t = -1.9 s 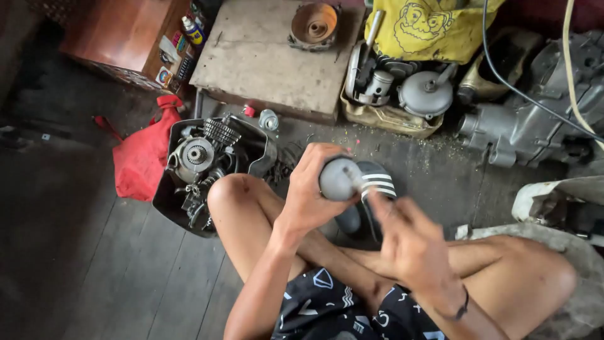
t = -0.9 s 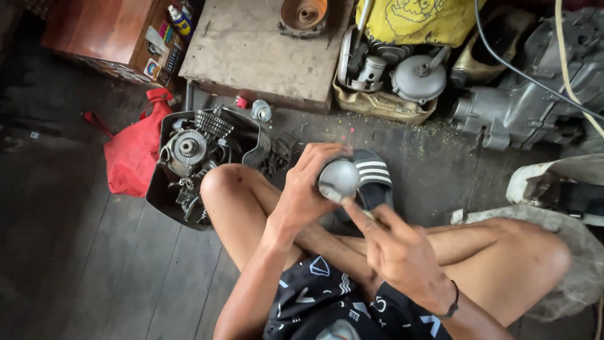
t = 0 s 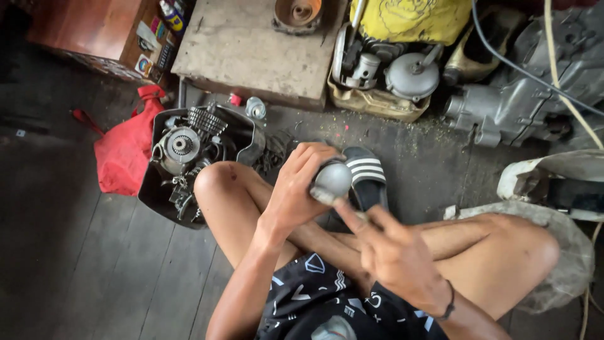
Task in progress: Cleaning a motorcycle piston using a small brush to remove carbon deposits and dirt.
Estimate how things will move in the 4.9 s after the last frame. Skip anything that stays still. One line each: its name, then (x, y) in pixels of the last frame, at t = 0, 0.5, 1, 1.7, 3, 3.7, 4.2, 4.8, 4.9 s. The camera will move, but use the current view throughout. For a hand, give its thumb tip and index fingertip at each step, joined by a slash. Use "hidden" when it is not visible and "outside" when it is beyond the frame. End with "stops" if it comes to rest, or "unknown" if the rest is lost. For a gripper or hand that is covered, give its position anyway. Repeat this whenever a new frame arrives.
silver metal piston: (331, 180) (326, 176) (340, 174) (359, 173) (426, 196) (457, 203) (422, 184) (375, 177) (370, 179)
green and white toothbrush: (349, 210) (346, 205) (369, 184) (394, 164) (484, 190) (518, 199) (472, 182) (417, 193) (409, 194)
left hand: (343, 191)/(341, 158) (338, 193)/(337, 154) (349, 193)/(348, 149) (356, 199)/(355, 143) (301, 211)/(357, 122) (388, 256)/(371, 112) (394, 217)/(414, 144) (380, 189)/(383, 161) (381, 188)/(380, 163)
right hand: (363, 235)/(342, 200) (359, 226)/(336, 193) (376, 208)/(369, 206) (351, 193)/(379, 154) (441, 216)/(464, 168) (483, 220)/(501, 173) (409, 203)/(455, 164) (417, 207)/(418, 179) (413, 209)/(410, 179)

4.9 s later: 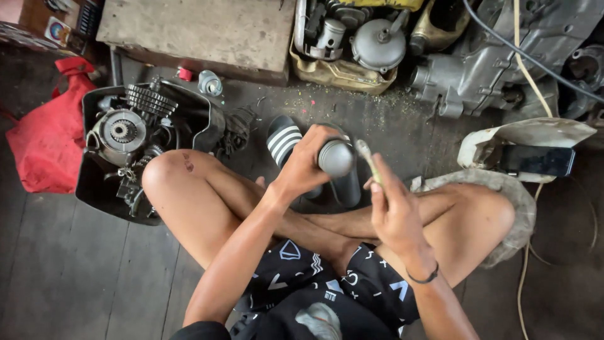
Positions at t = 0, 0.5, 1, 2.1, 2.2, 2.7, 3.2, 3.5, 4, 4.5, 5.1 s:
silver metal piston: (335, 158) (331, 161) (333, 163) (327, 161) (326, 161) (326, 160) (321, 161) (313, 160) (279, 145) (293, 148) (297, 149)
green and white toothbrush: (374, 171) (349, 187) (347, 190) (347, 185) (359, 169) (350, 183) (332, 190) (340, 182) (366, 106) (338, 100) (327, 65)
left hand: (346, 166)/(344, 141) (343, 172)/(337, 141) (345, 175)/(340, 141) (344, 165)/(336, 142) (345, 164)/(336, 141) (346, 165)/(335, 139) (342, 173)/(328, 141) (338, 167)/(320, 141) (305, 141)/(286, 124) (319, 149)/(299, 128) (322, 150)/(302, 128)
right hand: (378, 185)/(375, 156) (360, 209)/(343, 177) (363, 213)/(337, 179) (360, 202)/(335, 178) (369, 189)/(351, 162) (359, 199)/(337, 171) (342, 204)/(321, 185) (353, 196)/(329, 170) (352, 114)/(361, 112) (332, 111)/(341, 101) (311, 71)/(319, 73)

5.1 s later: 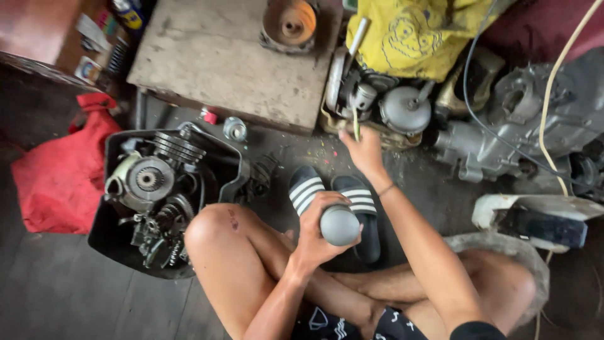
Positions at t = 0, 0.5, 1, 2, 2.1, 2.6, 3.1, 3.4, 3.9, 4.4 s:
silver metal piston: (339, 225) (340, 221) (352, 224) (369, 242) (368, 247) (370, 247) (366, 243) stops
green and white toothbrush: (356, 127) (356, 56) (390, 234) (394, 262) (405, 251) (398, 270) (381, 276) (402, 259) (404, 263) (385, 275)
left hand: (364, 228)/(346, 204) (357, 231)/(345, 203) (366, 239)/(359, 208) (380, 256)/(379, 222) (379, 256)/(382, 224) (383, 260)/(381, 230) (382, 260)/(376, 225) (382, 262)/(377, 225) (384, 263)/(378, 230) (379, 257)/(377, 228)
right hand: (340, 132)/(346, 133) (345, 61)/(345, 82) (403, 258)/(384, 228) (407, 286)/(388, 253) (416, 280)/(401, 243) (410, 295)/(396, 256) (394, 301)/(375, 270) (411, 280)/(399, 250) (411, 288)/(402, 257) (401, 303)/(380, 267)

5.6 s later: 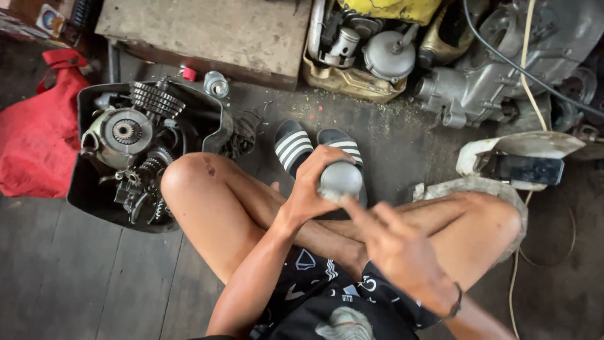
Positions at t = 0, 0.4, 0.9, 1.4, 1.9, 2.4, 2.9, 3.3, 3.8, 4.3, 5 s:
silver metal piston: (340, 181) (341, 180) (340, 183) (338, 183) (325, 188) (241, 240) (201, 285) (170, 327) (178, 314) (196, 305) (316, 237)
green and white toothbrush: (355, 208) (359, 206) (356, 209) (367, 208) (361, 199) (286, 241) (249, 279) (241, 291) (272, 220) (279, 219) (365, 242)
left hand: (357, 195)/(351, 161) (355, 193)/(352, 161) (354, 195)/(348, 165) (352, 193)/(347, 163) (338, 199)/(331, 168) (266, 230)/(230, 217) (229, 274)/(179, 273) (198, 311)/(136, 315) (210, 299)/(145, 307) (226, 290)/(167, 292) (331, 238)/(315, 213)
right hand: (369, 231)/(348, 197) (370, 231)/(350, 195) (367, 235)/(347, 204) (378, 233)/(364, 205) (374, 219)/(356, 193) (320, 261)/(275, 248) (286, 287)/(239, 291) (264, 290)/(241, 295) (277, 232)/(316, 256) (301, 230)/(286, 225) (386, 270)/(367, 246)

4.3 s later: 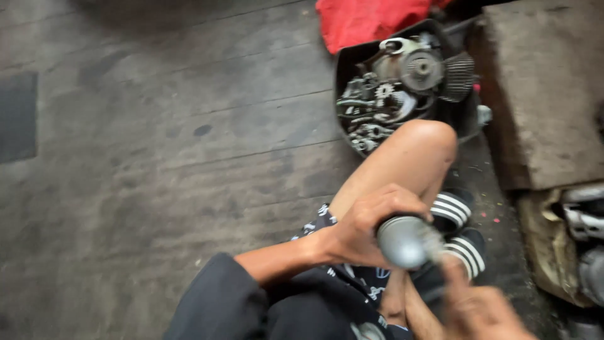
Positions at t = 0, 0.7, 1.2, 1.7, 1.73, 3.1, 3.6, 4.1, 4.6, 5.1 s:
silver metal piston: (404, 241) (514, 331) outside outside outside (523, 337) (512, 334) (509, 330) (507, 330) (507, 337)
green and white toothbrush: (449, 266) outside outside outside outside outside outside outside outside outside
left hand: (419, 259)/(425, 218) outside/(551, 326) outside outside outside outside outside outside/(542, 338) outside/(541, 339) outside
right hand: (452, 292)/(447, 275) outside outside outside outside outside outside outside outside outside

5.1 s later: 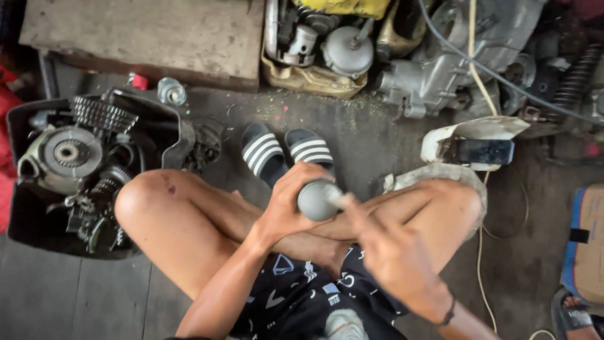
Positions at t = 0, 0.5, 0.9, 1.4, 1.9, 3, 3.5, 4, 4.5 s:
green and white toothbrush: (353, 208) (342, 227) (353, 202) (350, 208) (347, 219) (343, 213) (349, 204) (352, 202) (349, 212)
right hand: (363, 238)/(342, 205) (357, 249)/(335, 211) (362, 239)/(342, 201) (362, 234)/(339, 199) (361, 241)/(337, 203) (358, 242)/(329, 207) (362, 244)/(336, 206) (364, 236)/(341, 200) (358, 236)/(337, 202)

